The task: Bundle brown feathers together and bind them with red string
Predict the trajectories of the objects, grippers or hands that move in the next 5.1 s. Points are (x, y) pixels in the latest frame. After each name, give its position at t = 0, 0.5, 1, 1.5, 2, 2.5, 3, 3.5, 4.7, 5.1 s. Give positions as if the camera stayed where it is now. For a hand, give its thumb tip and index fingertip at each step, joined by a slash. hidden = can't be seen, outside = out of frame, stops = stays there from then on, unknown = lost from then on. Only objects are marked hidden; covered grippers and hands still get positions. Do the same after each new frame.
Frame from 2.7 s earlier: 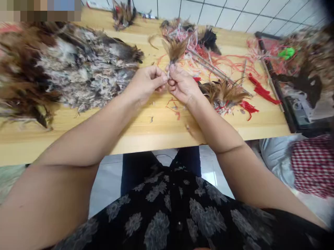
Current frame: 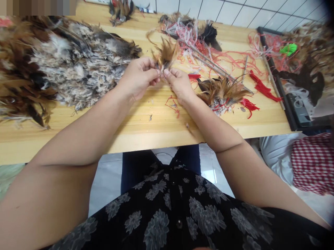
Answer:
brown feather bundle: (166, 56) (168, 56) (169, 58) (169, 55) (166, 57) (168, 57) (179, 51) (167, 56) (173, 52) (171, 53)
single feather with gray fluff: hidden hidden hidden hidden hidden hidden hidden hidden (157, 85) (148, 74)
left hand: (170, 69)/(154, 70) (170, 71)/(160, 71) (172, 73)/(160, 68) (156, 73)/(156, 70) (167, 75)/(155, 72) (157, 74)/(149, 66) (150, 69)/(142, 65) (161, 75)/(157, 68) (147, 84)/(149, 82) (150, 59)/(142, 60)
right hand: (154, 66)/(163, 77) (157, 62)/(168, 79) (158, 66)/(168, 76) (161, 67)/(168, 74) (161, 69)/(168, 79) (163, 66)/(164, 75) (169, 58)/(170, 68) (161, 64)/(169, 77) (167, 62)/(168, 72) (164, 63)/(167, 73)

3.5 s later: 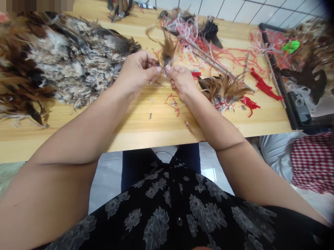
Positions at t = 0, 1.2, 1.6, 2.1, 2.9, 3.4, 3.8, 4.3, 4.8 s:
brown feather bundle: (168, 53) (173, 49) (171, 50) (165, 55) (163, 60) (165, 56) (159, 58) (150, 52) (158, 57)
single feather with gray fluff: hidden (157, 83) (148, 72) (159, 72) hidden hidden hidden hidden hidden
left hand: (160, 73)/(157, 65) (147, 81)/(148, 80) (150, 56)/(142, 57) (156, 59)/(150, 57) (158, 61)/(157, 57) (170, 67)/(158, 75) (160, 80)/(157, 76) (159, 73)/(155, 70) (157, 74)/(152, 70)
right hand: (161, 61)/(170, 74) (167, 59)/(168, 70) (164, 60)/(167, 71) (159, 66)/(169, 78) (151, 77)/(164, 80) (156, 75)/(164, 78) (146, 74)/(164, 81) (155, 69)/(162, 78) (154, 74)/(164, 81)

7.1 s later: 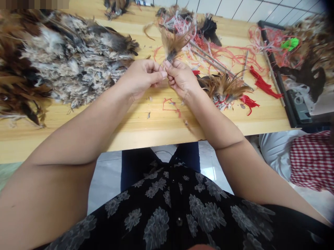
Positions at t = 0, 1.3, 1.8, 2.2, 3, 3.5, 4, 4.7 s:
brown feather bundle: (173, 47) (169, 49) (167, 48) (165, 50) (157, 61) (149, 56) (156, 61) (170, 42)
left hand: (163, 77)/(161, 76) (168, 73)/(156, 74) (168, 73)/(156, 73) (173, 74)/(156, 77) (165, 76)/(154, 75) (163, 71)/(153, 72) (167, 76)/(153, 77) (172, 72)/(158, 68)
right hand: (159, 59)/(166, 68) (154, 64)/(166, 72) (157, 65)/(169, 73) (150, 65)/(167, 74) (153, 81)/(159, 85) (148, 74)/(159, 81) (146, 84)/(162, 84) (150, 54)/(160, 65)

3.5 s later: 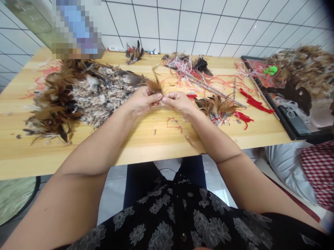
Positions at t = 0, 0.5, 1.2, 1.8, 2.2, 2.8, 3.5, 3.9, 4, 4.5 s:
brown feather bundle: (156, 88) (161, 91) (172, 78) (177, 73) (177, 76) (170, 81) (169, 83) (167, 84) (167, 84) (169, 81)
left hand: (167, 98)/(158, 98) (170, 101)/(158, 101) (173, 97)/(163, 95) (160, 86)/(149, 87) (149, 108)/(143, 103) (154, 90)/(149, 90) (162, 92)/(156, 91) (163, 97)/(156, 92) (163, 98)/(156, 93) (154, 94)/(155, 91)
right hand: (155, 101)/(163, 104) (153, 107)/(165, 106) (157, 86)/(164, 93) (161, 81)/(167, 91) (165, 79)/(170, 91) (162, 88)/(163, 96) (161, 90)/(164, 96) (160, 92)/(165, 98) (158, 92)/(165, 99) (159, 89)/(165, 96)

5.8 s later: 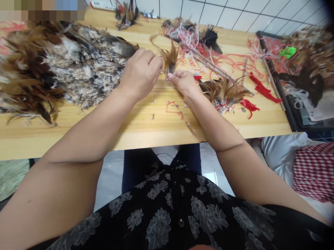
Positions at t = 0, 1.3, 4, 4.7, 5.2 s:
brown feather bundle: (170, 61) (170, 61) (200, 46) (208, 43) (213, 41)
thin pale string: hidden hidden hidden (187, 58) (183, 50)
left hand: (166, 75)/(157, 73) (163, 78)/(162, 76) (170, 92)/(168, 93) (183, 69)/(179, 67) (181, 57)/(170, 57)
right hand: (165, 72)/(167, 80) (158, 66)/(166, 79) (192, 56)/(192, 67) unknown

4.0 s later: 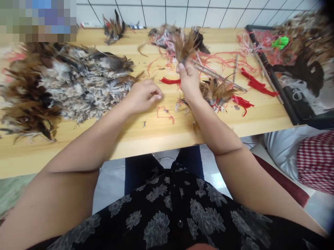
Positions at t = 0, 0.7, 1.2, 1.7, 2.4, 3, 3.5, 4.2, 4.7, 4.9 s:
brown feather bundle: (183, 50) (192, 46) (197, 43) (191, 45) (182, 49) (170, 58) (172, 56) (204, 41) (207, 37) (200, 39)
red string bunch: (171, 81) (171, 81) (171, 81) (171, 81) (171, 81) (171, 81) (171, 81) (171, 81) (183, 81) (180, 79)
thin pale string: hidden (176, 62) (169, 56) (172, 64) (177, 83) (174, 90) (177, 91) hidden hidden hidden
left hand: (160, 97)/(159, 99) (173, 73)/(169, 72) (168, 63)/(158, 64) (169, 68)/(160, 67) (167, 64)/(158, 59) (164, 66)/(152, 66) (157, 55)/(146, 60) (163, 47)/(155, 33) (172, 84)/(169, 81) (171, 78)/(165, 75)

